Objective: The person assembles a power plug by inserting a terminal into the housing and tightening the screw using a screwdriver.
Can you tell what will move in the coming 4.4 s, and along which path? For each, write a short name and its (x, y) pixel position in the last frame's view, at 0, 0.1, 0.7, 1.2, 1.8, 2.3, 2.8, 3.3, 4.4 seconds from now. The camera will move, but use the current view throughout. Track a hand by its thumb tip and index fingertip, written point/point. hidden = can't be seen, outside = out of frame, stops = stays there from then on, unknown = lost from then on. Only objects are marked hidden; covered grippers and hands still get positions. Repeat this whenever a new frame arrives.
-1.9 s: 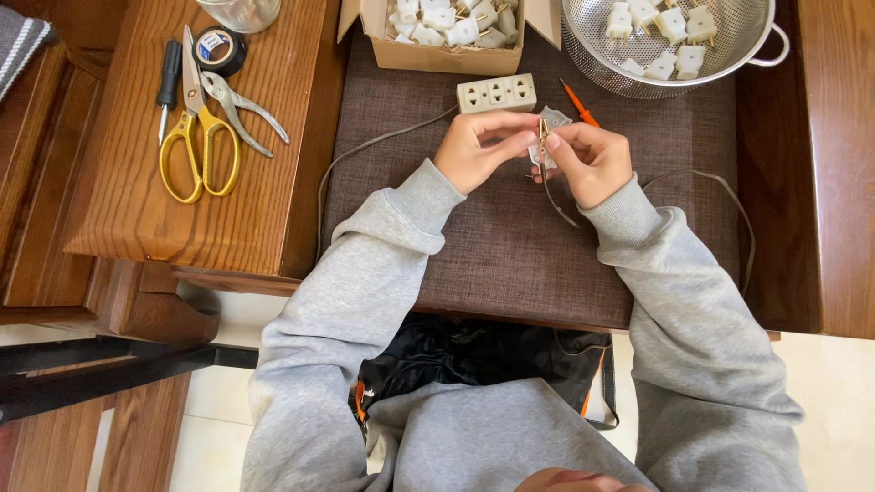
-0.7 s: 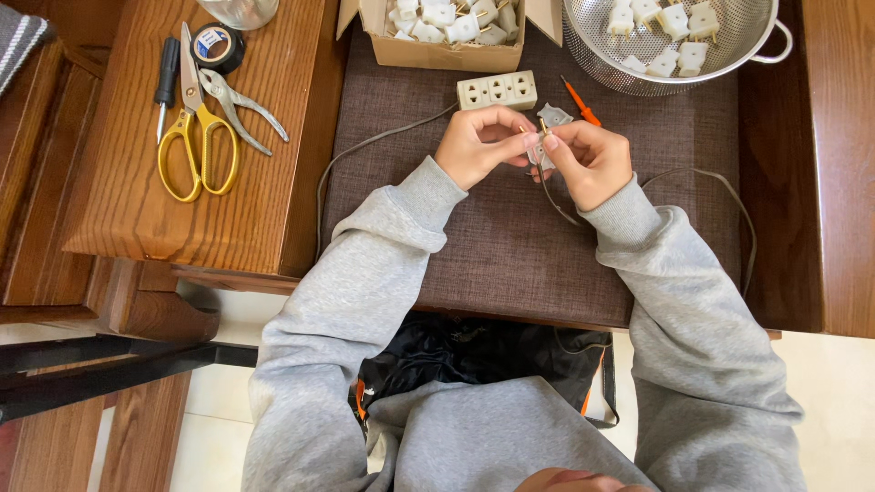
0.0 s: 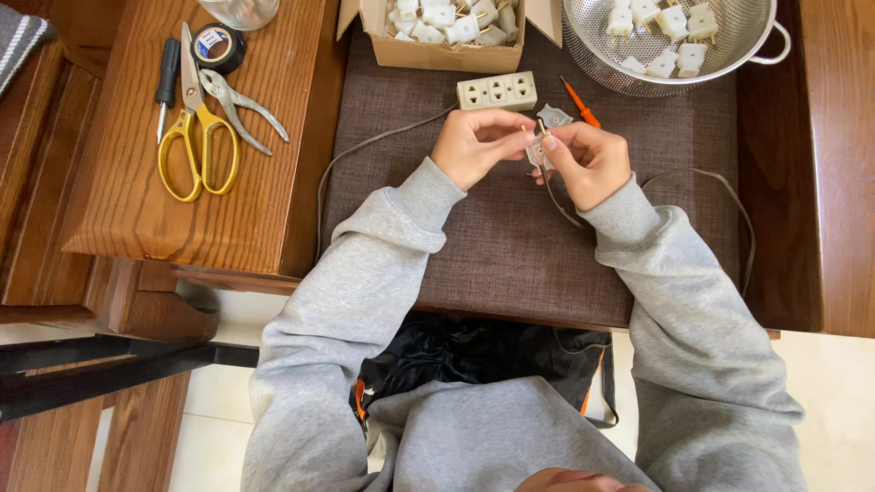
white two-pin plug body: (537, 150) (538, 151) (536, 152) (546, 146) (534, 155) (530, 158) (534, 164) (526, 176) (529, 131)
grey power cord: (561, 210) (561, 211) (560, 210) (565, 210) (557, 212) (549, 217) (549, 221) (547, 225) (643, 171)
left hand: (536, 138)/(534, 126) (533, 130)/(534, 121) (530, 134)/(533, 127) (544, 131)/(548, 121) (540, 133)/(544, 117) (540, 139)/(540, 126) (541, 151)/(543, 126) (533, 161)/(539, 150) (525, 117)/(528, 105)
right hand: (543, 139)/(536, 135) (543, 139)/(536, 135) (538, 141)/(531, 137) (546, 133)/(540, 125) (545, 140)/(544, 152) (553, 134)/(548, 143) (551, 137)/(542, 137) (536, 147)/(533, 140) (534, 149)/(535, 152)

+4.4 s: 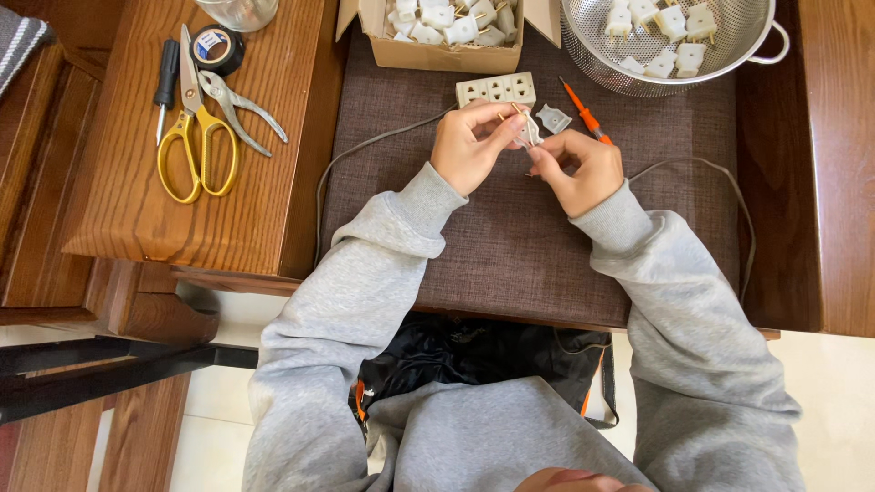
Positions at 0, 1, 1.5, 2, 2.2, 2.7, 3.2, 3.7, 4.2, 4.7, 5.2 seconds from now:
white two-pin plug body: (528, 131) (533, 134) (537, 137) (540, 144) (537, 140) (537, 141) (531, 134) (526, 130) (522, 125) (504, 114) (499, 117)
grey power cord: (643, 171) (643, 170) (643, 169) (646, 170) (645, 171) (645, 173) (646, 168) (646, 164) (646, 162) (562, 169) (554, 171)
left hand: (524, 118)/(527, 106) (531, 123)/(535, 114) (532, 131)/(536, 118) (537, 136)/(540, 122) (535, 132)/(539, 121) (533, 129)/(538, 123) (525, 118)/(529, 113) (521, 116)/(524, 111) (513, 108)/(520, 115) (496, 95)/(499, 107) (491, 97)/(497, 104)
right hand: (533, 150)/(534, 152) (542, 149)/(539, 145) (543, 145)/(542, 147) (542, 151)/(542, 143) (540, 148)/(538, 141) (540, 151)/(539, 150) (540, 148)/(532, 140) (542, 146)/(538, 148) (542, 144)/(538, 136) (614, 100)/(600, 99) (553, 146)/(552, 124)

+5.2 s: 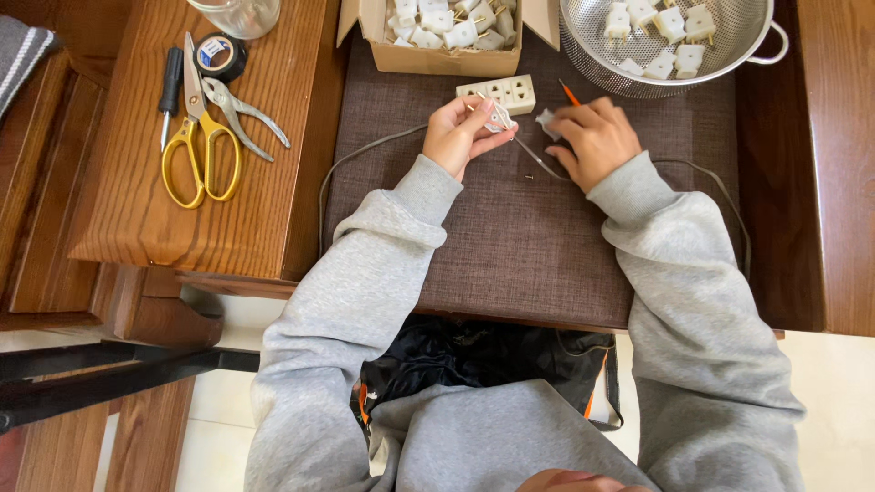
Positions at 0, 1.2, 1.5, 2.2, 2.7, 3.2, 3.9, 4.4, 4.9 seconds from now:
white two-pin plug body: (499, 119) (505, 129) (507, 130) (514, 136) (519, 137) (518, 137) (527, 128) (536, 147) (517, 121)
white plug cover half: (548, 123) (570, 159) (567, 162) (522, 138) (524, 138) (523, 136) (531, 125) (538, 143) (520, 121)
grey power cord: (554, 172) (557, 182) (557, 185) (632, 181) (635, 181) (636, 182) (638, 176) (638, 168) (554, 183)
left hand: (491, 99)/(496, 106) (503, 109)/(510, 114) (505, 111)/(510, 116) (518, 121)/(523, 121) (521, 122)/(526, 122) (521, 122)/(527, 125) (536, 136)/(531, 106) (542, 153)/(549, 129) (520, 121)/(526, 94)
right hand: (553, 148)/(552, 126) (556, 170)/(555, 147) (563, 169)/(560, 154) (516, 149)/(524, 140) (517, 148)/(522, 138) (517, 148)/(522, 139) (521, 143)/(535, 139) (529, 162)/(533, 164) (551, 136)/(541, 138)

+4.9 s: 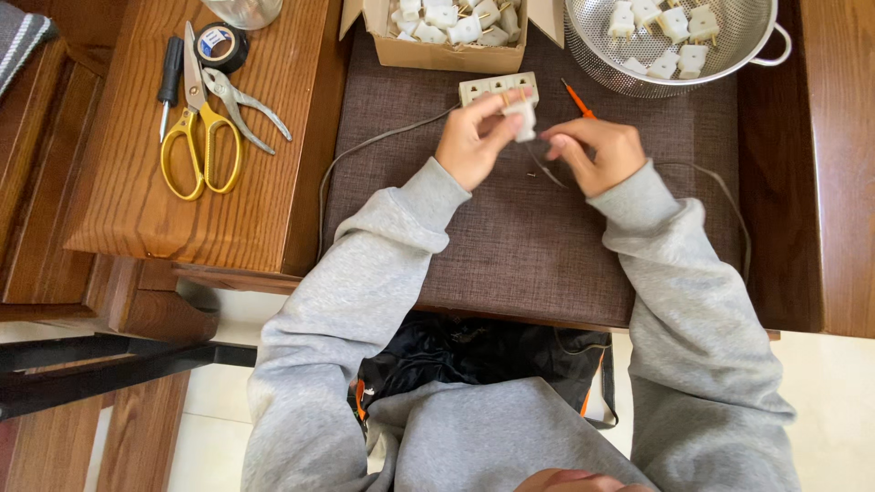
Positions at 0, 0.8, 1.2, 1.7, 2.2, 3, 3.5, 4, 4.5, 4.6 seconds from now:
white two-pin plug body: (521, 119) (509, 109) (525, 123) (531, 126) (526, 124) (512, 129) (533, 137) (533, 145) stops
white plug cover half: (524, 119) (510, 109) (526, 123) (532, 126) (528, 124) (513, 129) (534, 136) stops
small metal screw: (532, 174) (532, 174) (532, 174) (532, 174) (532, 174) (534, 174) (557, 121) (545, 136) hidden hidden
grey power cord: (556, 182) (543, 193) (551, 205) (554, 207) (553, 204) (549, 193) (570, 170) (675, 154) (667, 154) (667, 153)
left hand: (524, 118)/(531, 92) (509, 110)/(509, 79) (525, 134)/(525, 98) (531, 139)/(529, 102) (526, 133)/(528, 103) (504, 127)/(519, 125) (523, 141)/(541, 142) (531, 161)/(552, 157) (526, 147)/(555, 155) (528, 146)/(555, 155)
right hand: (555, 135)/(544, 136) (528, 144)/(531, 141) (534, 122)/(539, 127) (536, 125)/(545, 122) (537, 125)/(543, 112) (539, 174)/(536, 173) (567, 120)/(569, 122) (556, 140)/(555, 136) stops

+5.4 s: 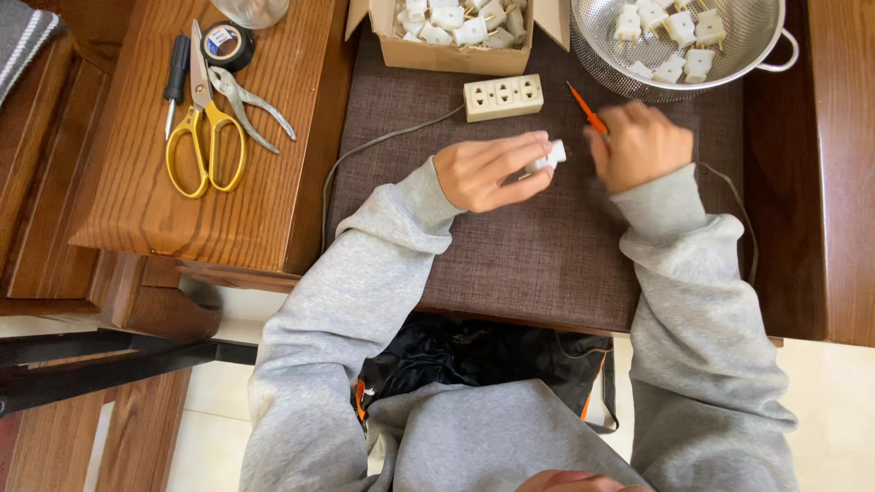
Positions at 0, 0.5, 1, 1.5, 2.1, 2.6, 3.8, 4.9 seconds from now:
orange screwdriver: (591, 115) (601, 99) (635, 127) (632, 135) (635, 132) (634, 126) (647, 137) (655, 157)
grey power cord: (710, 169) (605, 170) stops
right hand: (586, 124)/(602, 124) (609, 100)/(605, 91) (667, 104)/(663, 107) (654, 110)/(658, 118) (649, 117)/(672, 104) (644, 96)/(664, 89) (662, 113)/(686, 101) (645, 152)/(670, 139)

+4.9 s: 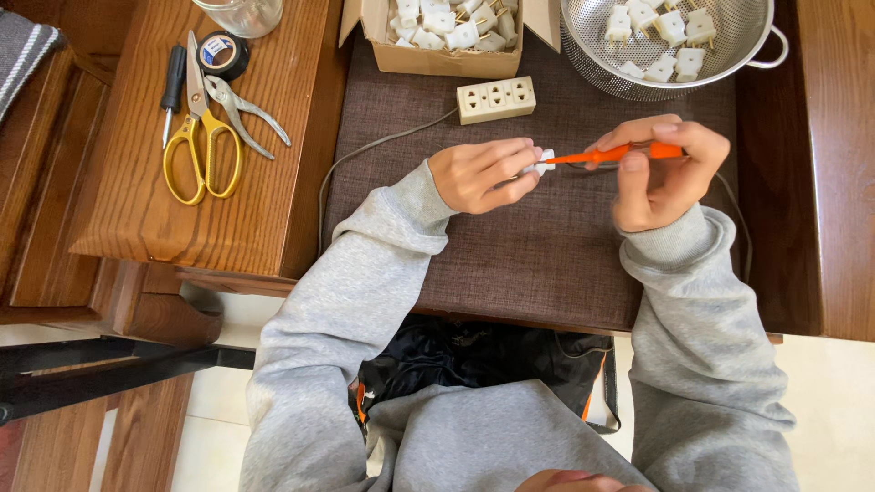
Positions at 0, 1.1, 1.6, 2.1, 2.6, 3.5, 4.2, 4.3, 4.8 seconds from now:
white two-pin plug body: (540, 163) (539, 159) (545, 140) (532, 117) (509, 93) (504, 92) (508, 98) stops
white plug cover half: (541, 160) (540, 158) (546, 137) (533, 116) (510, 92) (506, 92) (509, 98) stops
orange screwdriver: (615, 154) (614, 133) (657, 118) (578, 155) (534, 165) (569, 128) (557, 136) (557, 134) (548, 125)
grey power cord: (595, 168) (596, 172) (607, 165) (656, 171) (627, 190) (539, 199) stops
left hand: (532, 173)/(533, 173) (534, 159)/(535, 162) (526, 133)/(542, 134) (529, 126)/(522, 84) (512, 101)/(506, 87) (491, 97)/(502, 90) (493, 99)/(507, 95) (493, 98)/(509, 94) (499, 103)/(503, 97)
right hand: (635, 151)/(659, 138) (616, 108)/(652, 110) (699, 87)/(707, 84) (543, 140)/(548, 130) (518, 153)/(512, 129) (580, 129)/(576, 125) (566, 140)/(564, 137) (569, 139)/(564, 135) (556, 135)/(559, 128)

